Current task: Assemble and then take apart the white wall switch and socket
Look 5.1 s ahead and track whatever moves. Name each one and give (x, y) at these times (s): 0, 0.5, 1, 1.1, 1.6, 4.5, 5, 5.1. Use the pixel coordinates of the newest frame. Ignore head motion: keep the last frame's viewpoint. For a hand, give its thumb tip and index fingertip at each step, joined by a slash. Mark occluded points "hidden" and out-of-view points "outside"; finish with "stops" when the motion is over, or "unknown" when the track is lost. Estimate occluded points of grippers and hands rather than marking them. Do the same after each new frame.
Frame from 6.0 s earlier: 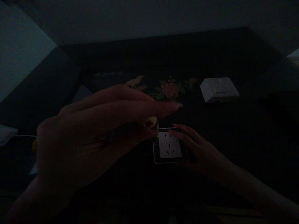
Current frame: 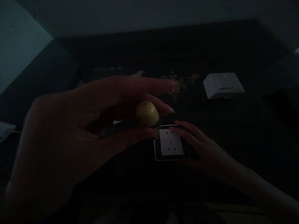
yellow and black screwdriver: hidden hidden hidden (160, 127) (164, 124) (143, 78) (166, 102) (167, 105)

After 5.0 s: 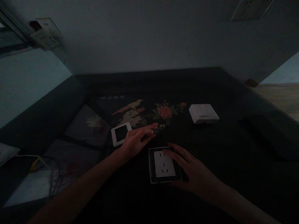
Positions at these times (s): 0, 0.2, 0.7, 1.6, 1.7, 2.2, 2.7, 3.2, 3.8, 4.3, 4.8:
white square faceplate frame: (121, 134) (121, 134) (121, 134) (121, 134) (123, 134) (123, 135) (132, 139) (170, 157) (166, 163) stops
left hand: (153, 135)/(154, 135) (154, 136)/(157, 133) (153, 137)/(156, 133) (113, 133)/(113, 124) (115, 138)/(112, 124) (120, 145)/(117, 125) (127, 154)/(123, 128) (162, 178)/(159, 139) (157, 181)/(161, 147) (153, 184)/(159, 148) (154, 184)/(159, 148)
right hand: (174, 181)/(163, 152) (175, 180)/(163, 153) (173, 185)/(164, 150) (173, 157)/(167, 148) (164, 153)/(156, 144) (132, 143)/(120, 124) (142, 149)/(130, 126) (183, 177)/(175, 139) (179, 179)/(170, 151) (180, 180)/(169, 151) (180, 176)/(169, 152)

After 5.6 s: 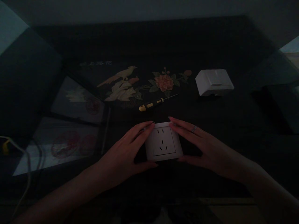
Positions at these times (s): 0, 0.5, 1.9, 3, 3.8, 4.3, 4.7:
white five-hole socket box: (164, 142) (164, 142) (164, 141) (163, 142) (165, 154) (163, 141) (162, 137)
white square faceplate frame: (164, 142) (164, 142) (164, 140) (163, 142) (165, 167) (164, 140) (162, 136)
left hand: (152, 163)/(156, 124) (152, 160)/(157, 125) (154, 157)/(156, 124) (154, 152)/(152, 119) (156, 178)/(158, 140) (149, 148)/(148, 114) (153, 154)/(147, 112)
right hand: (178, 155)/(168, 126) (178, 154)/(167, 127) (174, 151)/(164, 126) (173, 157)/(166, 123) (181, 171)/(174, 139) (175, 151)/(172, 116) (174, 157)/(172, 115)

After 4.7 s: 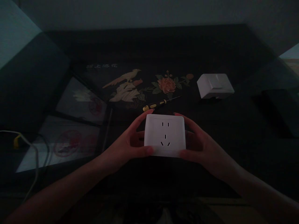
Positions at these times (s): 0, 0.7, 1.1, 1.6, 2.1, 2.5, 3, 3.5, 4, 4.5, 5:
yellow and black screwdriver: (160, 104) (160, 104) (160, 104) (160, 104) (160, 104) (160, 104) (160, 104) (160, 104) (160, 104) (163, 103) (166, 102)
white five-hole socket box: (165, 136) (163, 134) (165, 134) (167, 144) (165, 136) (173, 132) (225, 113) (224, 110) (225, 109) stops
white square faceplate frame: (165, 135) (163, 130) (165, 129) (167, 144) (165, 136) (174, 132) (226, 111) (226, 109) (226, 107) stops
left hand: (157, 150)/(151, 112) (146, 132)/(152, 117) (149, 130)/(153, 118) (153, 137)/(152, 124) (150, 136)/(146, 117) (164, 152)/(153, 112) (211, 128)/(206, 98) (207, 122)/(209, 100) (209, 121)/(211, 99) (164, 101)/(164, 96) (173, 108)/(171, 102)
right hand: (176, 155)/(174, 116) (176, 157)/(174, 114) (177, 154)/(174, 115) (178, 140)/(175, 121) (175, 166)/(176, 115) (177, 149)/(180, 111) (228, 123)/(232, 101) (225, 120)/(232, 100) (226, 119)/(233, 99) stops

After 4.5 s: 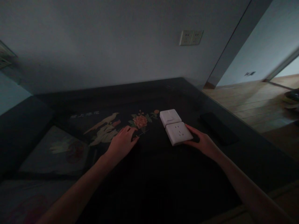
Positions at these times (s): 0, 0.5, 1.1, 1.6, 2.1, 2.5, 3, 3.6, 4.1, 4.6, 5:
yellow and black screwdriver: (135, 138) (138, 137) (161, 132) (162, 130) (159, 129) stops
left hand: (136, 136)/(137, 132) (145, 140)/(143, 135) (163, 129)/(161, 125) (161, 128)/(159, 123) (127, 155)/(120, 164) (129, 178)/(116, 184) (127, 176)/(112, 187) (130, 179)/(115, 189) (122, 174)/(120, 187) (122, 181)/(115, 195) (126, 179)/(123, 195)
right hand: (184, 141)/(184, 123) (183, 141)/(184, 123) (183, 141)/(183, 124) (184, 141)/(184, 124) (182, 138)/(184, 139) (128, 173)/(146, 176) (139, 173)/(150, 186) (132, 189)/(147, 191) (136, 175)/(134, 177) (144, 178)/(149, 188) (146, 177)/(142, 189)

